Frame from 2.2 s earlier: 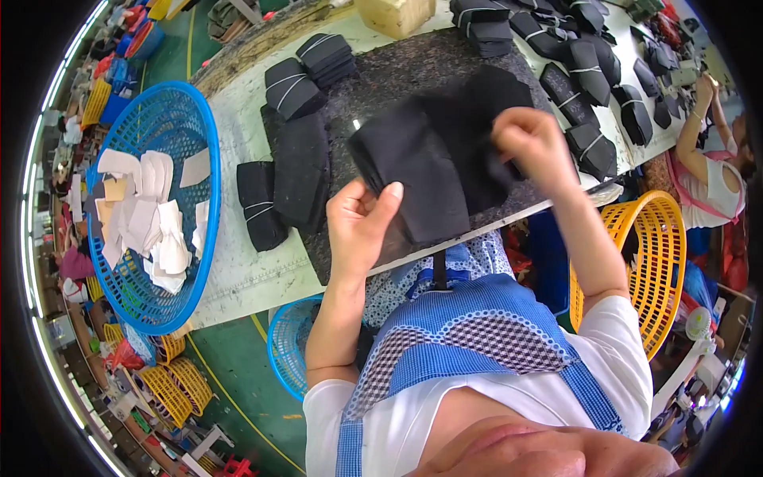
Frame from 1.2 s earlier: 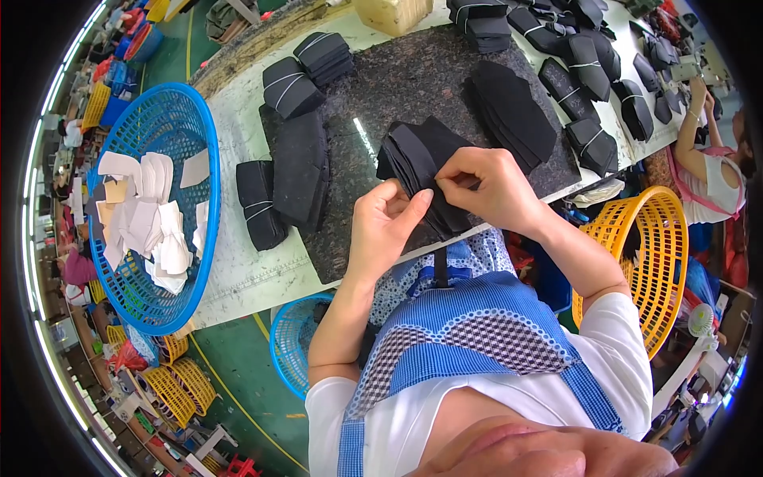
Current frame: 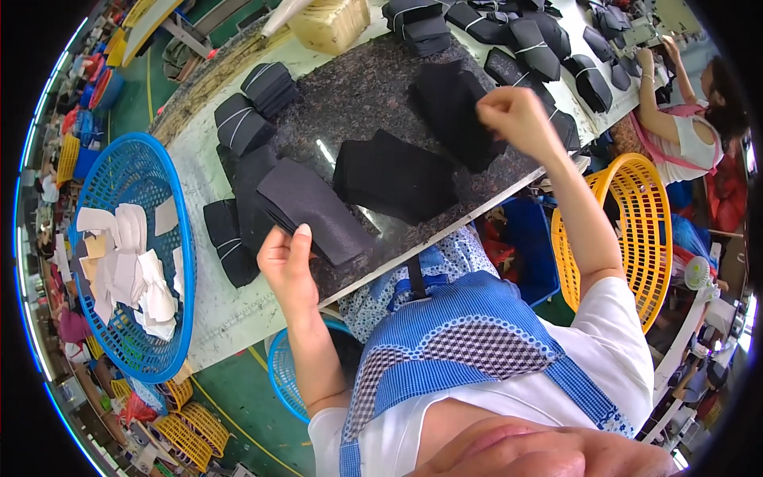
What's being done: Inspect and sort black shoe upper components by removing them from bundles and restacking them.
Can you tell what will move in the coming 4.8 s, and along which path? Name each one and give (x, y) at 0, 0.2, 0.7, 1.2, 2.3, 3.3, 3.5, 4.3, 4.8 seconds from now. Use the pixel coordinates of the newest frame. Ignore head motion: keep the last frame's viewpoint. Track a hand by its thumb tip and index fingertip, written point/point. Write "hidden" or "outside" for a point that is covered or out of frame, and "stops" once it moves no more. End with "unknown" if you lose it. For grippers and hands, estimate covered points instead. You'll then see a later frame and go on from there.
stack of black shoe upper pieces: (312, 211) (362, 186) (350, 190) (330, 212) (342, 208) (339, 214) (314, 238) (310, 246) (331, 213)
left hand: (308, 224)/(312, 222) (369, 206)/(369, 215) (356, 202)/(356, 224) (316, 218)/(314, 251) (355, 229)/(355, 240) (356, 232)/(355, 237) (296, 250)/(298, 261) (290, 257)/(294, 270) (345, 239)/(346, 247)
right hand: (486, 115)/(486, 111) (433, 170)/(430, 153) (488, 103)/(492, 95) (438, 134)/(436, 128) (380, 219)/(377, 204) (376, 219)/(373, 210) (447, 98)/(444, 98) (454, 88)/(449, 83) (374, 230)/(368, 213)

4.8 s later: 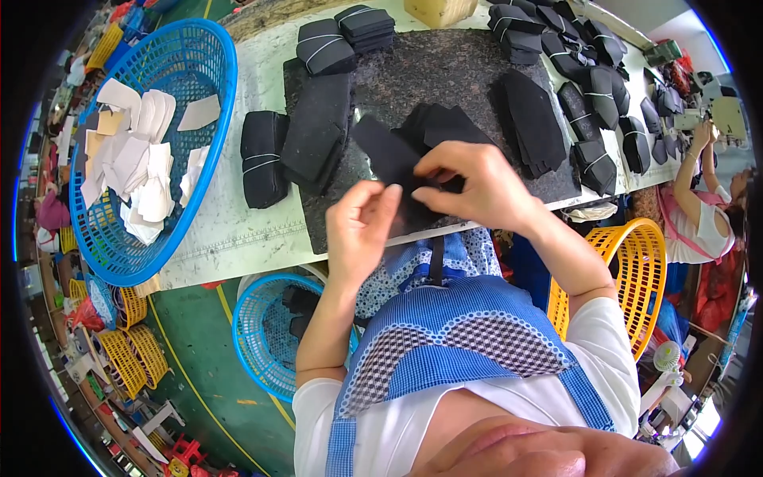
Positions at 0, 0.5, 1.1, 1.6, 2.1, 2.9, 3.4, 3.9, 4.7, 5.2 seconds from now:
stack of black shoe upper pieces: (393, 161) (364, 184) (373, 179) (398, 177) (337, 197) (395, 173) (384, 171) (362, 188) (348, 174) (449, 148)
left hand: (397, 192)/(393, 201) (345, 187)/(342, 208) (363, 189)/(365, 202) (404, 188)/(404, 192) (317, 189)/(319, 214) (396, 187)/(399, 194) (404, 186)/(403, 192) (313, 193)/(322, 171) (311, 190)/(321, 198) (440, 184)/(431, 191)
right hand: (432, 193)/(432, 174) (495, 157)/(497, 145) (447, 166)/(452, 138) (424, 185)/(425, 180) (529, 112)/(525, 106) (440, 159)/(433, 159) (425, 186)/(421, 183) (532, 98)/(521, 96) (464, 172)/(468, 143) (469, 144)/(461, 107)

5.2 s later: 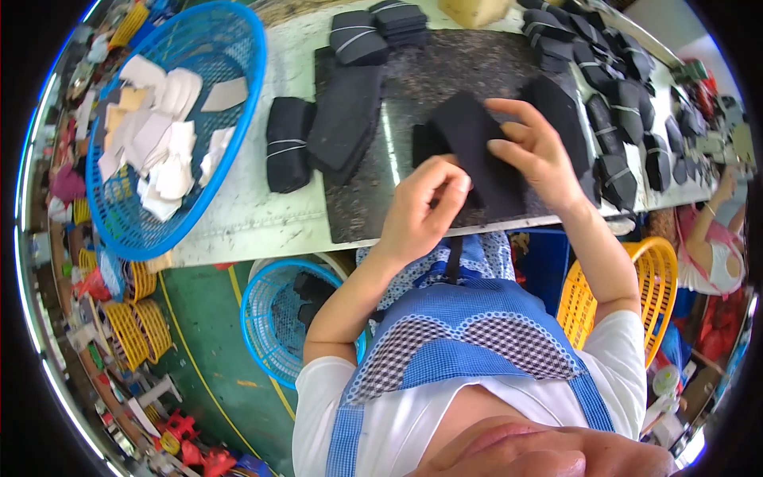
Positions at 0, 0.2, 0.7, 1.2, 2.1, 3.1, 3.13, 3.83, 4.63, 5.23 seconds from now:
thick stack of black shoe upper pieces: (347, 119) (347, 119) (348, 98) (332, 132) (379, 143) (407, 96) (410, 97) (507, 112) (503, 111) (484, 117)
left hand: (466, 185)/(457, 190) (355, 126)/(320, 110) (353, 132)/(335, 111) (411, 129)/(359, 101) (433, 132)/(417, 111) (421, 122)/(416, 108) (421, 121)/(417, 108) (480, 145)/(476, 135) (485, 151)/(482, 144) (457, 145)/(452, 140)
right hand: (498, 147)/(492, 109) (500, 140)/(501, 112) (389, 119)/(386, 98) (399, 96)/(381, 88) (429, 99)/(398, 126) (448, 88)/(408, 111) (450, 93)/(421, 107) (513, 151)/(512, 148) (505, 153)/(509, 150) (559, 140)/(563, 135)

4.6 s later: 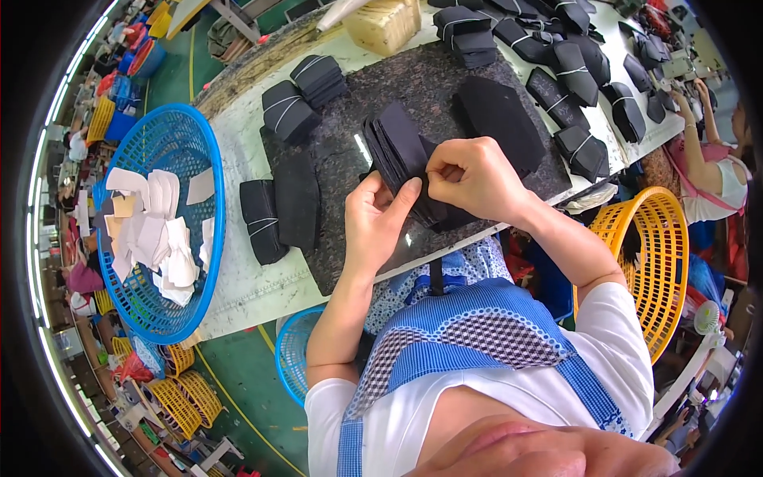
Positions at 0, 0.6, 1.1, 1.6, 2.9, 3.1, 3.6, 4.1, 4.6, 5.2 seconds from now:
thick stack of black shoe upper pieces: (399, 157) (389, 167) (366, 184) (402, 177) (382, 186) (377, 177) (402, 173) (383, 178) (362, 194) (406, 183)
left hand: (418, 184)/(415, 176) (392, 186)/(391, 180) (364, 191)/(367, 187) (402, 196)/(403, 193) (379, 195)/(381, 193) (381, 190)/(380, 200) (422, 200)/(411, 213) (388, 189)/(387, 197) (360, 203)/(365, 198) (416, 202)/(420, 204)
right hand: (439, 177)/(443, 173) (492, 143)/(496, 135) (522, 119)/(525, 124) (452, 177)/(452, 176) (488, 134)/(481, 139) (514, 122)/(518, 116) (440, 191)/(440, 185) (512, 124)/(517, 116) (539, 120)/(542, 115) (443, 197)/(443, 195)

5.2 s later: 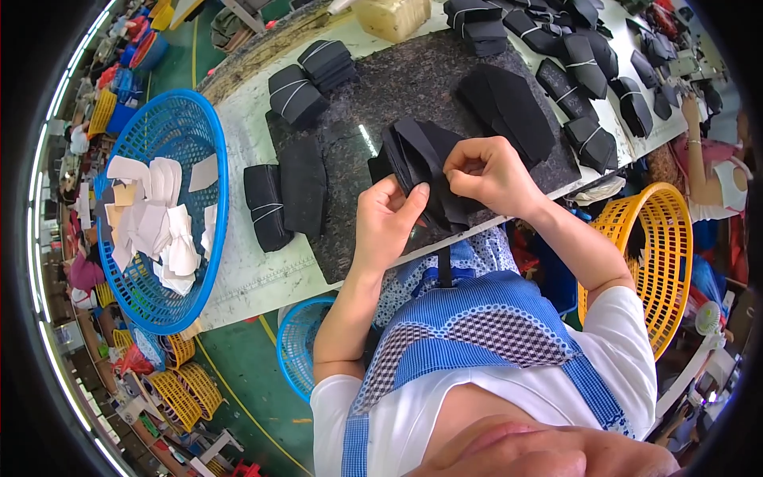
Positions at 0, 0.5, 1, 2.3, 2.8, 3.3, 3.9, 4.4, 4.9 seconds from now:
thick stack of black shoe upper pieces: (416, 167) (413, 164) (373, 180) (385, 178) (400, 189) (381, 178) (395, 200) (363, 181) (338, 209)
left hand: (427, 187)/(430, 189) (423, 194)/(425, 192) (360, 192)/(363, 194) (388, 194)/(394, 199) (383, 197)/(378, 223) (400, 203)/(394, 230) (377, 209)/(376, 235) (387, 205)/(386, 215) (318, 217)/(320, 233)
right hand: (454, 182)/(454, 181) (448, 184)/(449, 179) (542, 105)/(540, 111) (550, 103)/(552, 99) (469, 148)/(464, 144) (423, 204)/(423, 193) (439, 160)/(434, 155) (403, 204)/(402, 187) (483, 111)/(477, 109)

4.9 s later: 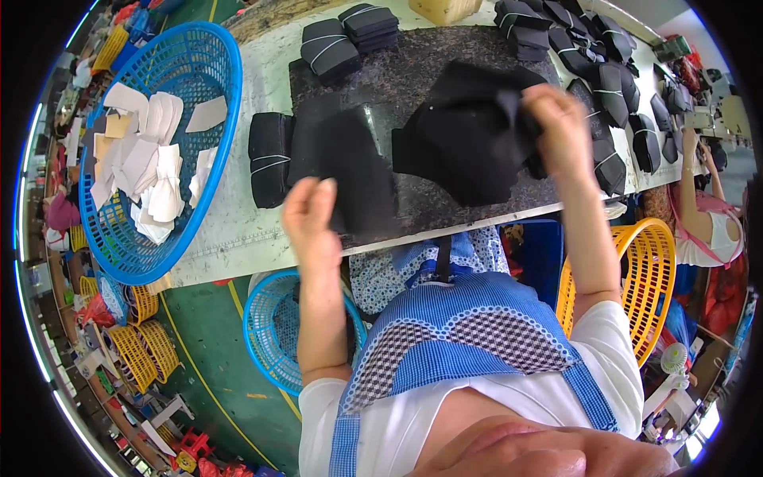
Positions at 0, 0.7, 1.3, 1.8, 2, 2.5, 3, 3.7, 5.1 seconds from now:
thick stack of black shoe upper pieces: (355, 173) (393, 170) (391, 172) (366, 199) (381, 161) (370, 179) (400, 177) (385, 180) (391, 181)
left hand: (331, 177)/(330, 194) (410, 190)/(407, 202) (404, 191)/(403, 201) (358, 186)/(345, 215) (400, 185)/(394, 204) (352, 184)/(348, 211) (407, 189)/(405, 205) (388, 182)/(388, 196) (409, 193)/(410, 205)
right hand: (522, 109)/(516, 106) (433, 184)/(432, 180) (425, 193)/(425, 182) (518, 101)/(515, 94) (420, 190)/(419, 178) (490, 118)/(488, 114) (448, 181)/(450, 166) (442, 159)/(441, 153) (424, 194)/(422, 189)

